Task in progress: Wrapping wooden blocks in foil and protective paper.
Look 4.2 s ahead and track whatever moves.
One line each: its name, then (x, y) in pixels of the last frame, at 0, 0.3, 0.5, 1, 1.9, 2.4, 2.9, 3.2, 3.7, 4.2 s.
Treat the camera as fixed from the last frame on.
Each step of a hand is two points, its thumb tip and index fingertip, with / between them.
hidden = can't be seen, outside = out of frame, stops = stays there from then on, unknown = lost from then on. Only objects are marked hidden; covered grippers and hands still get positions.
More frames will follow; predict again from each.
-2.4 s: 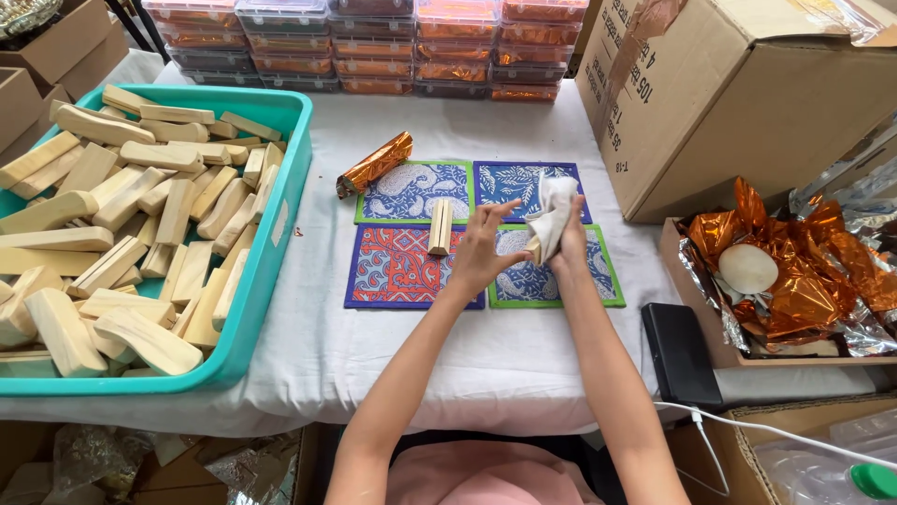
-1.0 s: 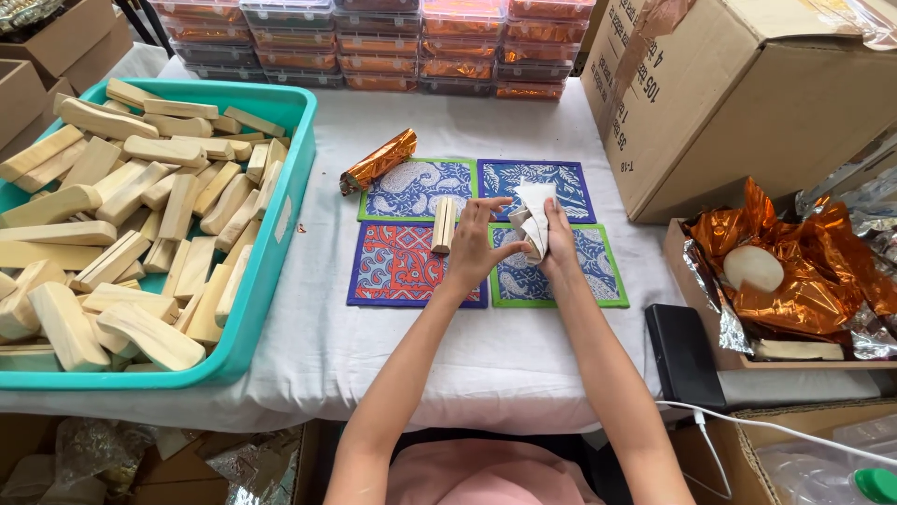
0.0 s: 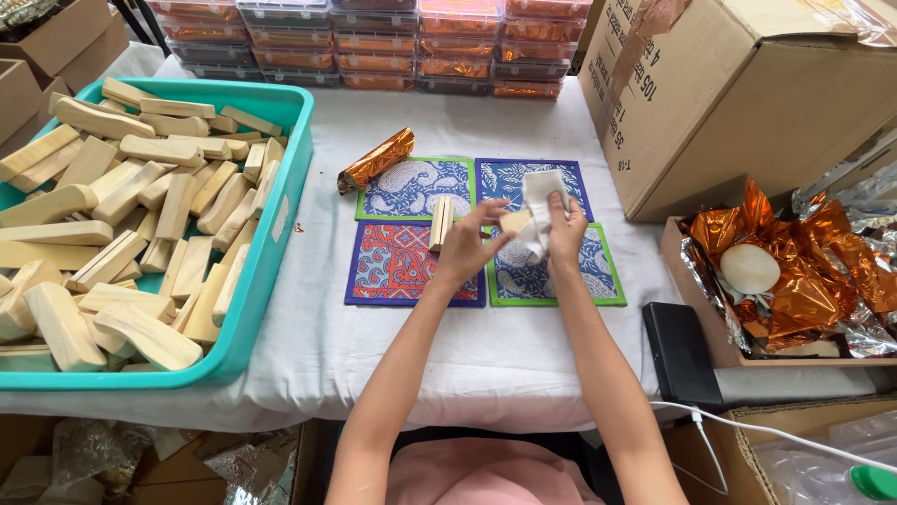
white wiping cloth: (538, 210) (549, 207) (545, 208) (521, 217) (550, 210) (546, 209) (508, 228) (511, 221) (539, 210) (528, 209)
pale wooden block: (516, 222) (524, 231) (534, 251) (510, 227) (531, 227) (536, 247) (495, 224) (506, 224) (522, 224) (527, 237)
left hand: (511, 230)/(501, 193) (524, 242)/(515, 229) (530, 253)/(521, 247) (522, 251)/(502, 224) (518, 233)/(515, 202) (544, 266)/(545, 225) (512, 243)/(497, 188) (507, 233)/(483, 179) (506, 218)/(504, 195) (535, 271)/(519, 197)
right hand: (555, 191)/(547, 195) (578, 191)/(554, 192) (572, 191)/(552, 191) (541, 197)/(526, 194) (566, 197)/(558, 196) (563, 197)/(548, 196) (514, 206)/(503, 200) (519, 202)/(506, 200) (552, 194)/(537, 200) (550, 197)/(523, 198)

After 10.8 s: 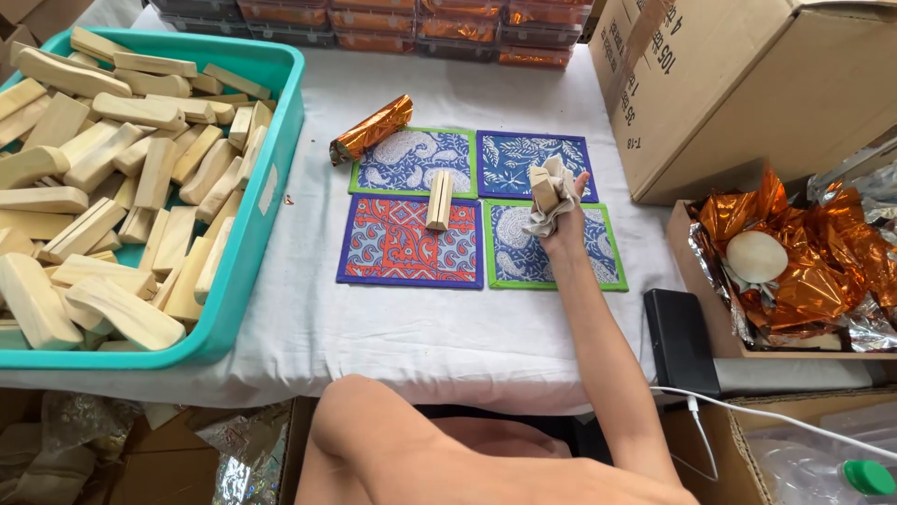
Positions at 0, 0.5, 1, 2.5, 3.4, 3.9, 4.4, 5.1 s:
white wiping cloth: (555, 198) (553, 196) (550, 196) (514, 189) (573, 179) (568, 176) (516, 183) (521, 186)
pale wooden block: (544, 194) (543, 188) (540, 191) hidden (554, 224) (550, 216) hidden hidden
right hand: (589, 173)/(550, 172) (592, 172)/(544, 177) (579, 170)/(544, 174) (517, 184)/(510, 177) (606, 180)/(564, 176) (597, 181)/(560, 174) (523, 177)/(519, 168) (555, 172)/(522, 167)

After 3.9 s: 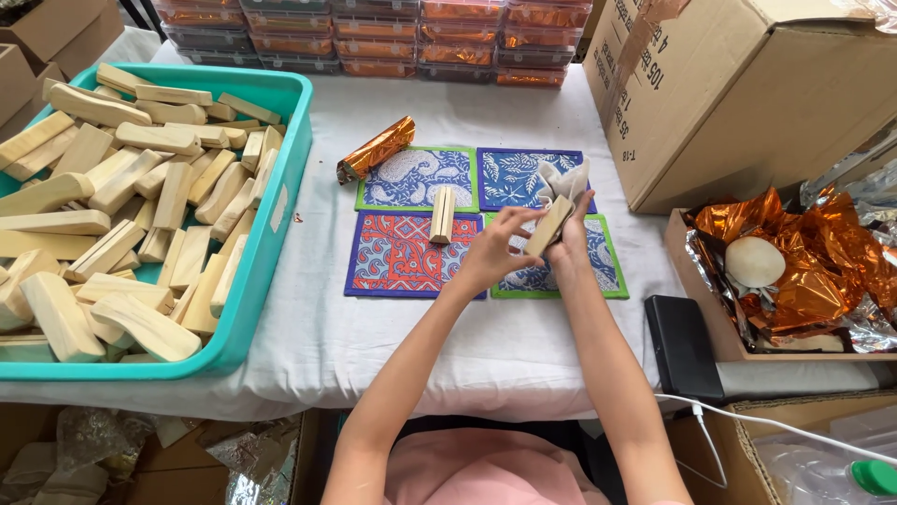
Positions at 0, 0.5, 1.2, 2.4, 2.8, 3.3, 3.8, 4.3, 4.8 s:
white wiping cloth: (565, 187) (513, 195) (519, 198) (543, 196) (560, 189) (512, 197) (513, 191) (519, 204) (623, 144)
pale wooden block: (548, 226) hidden hidden (529, 202) (552, 228) (497, 194) (498, 205) (493, 212) (461, 197)
left hand: (542, 269)/(545, 213) (515, 228)/(474, 170) (506, 212)/(485, 168) (509, 205)/(507, 185) (545, 253)/(540, 226) (517, 226)/(486, 175) (504, 207)/(472, 181) (497, 198)/(484, 194) (458, 182)/(447, 186)
right hand: (593, 190)/(557, 185) (520, 189)/(516, 180) (551, 184)/(519, 179) (567, 179)/(542, 194) (587, 185)/(553, 181) (526, 186)/(516, 178) (520, 195)/(524, 188) (535, 196)/(525, 178) (570, 185)/(610, 156)

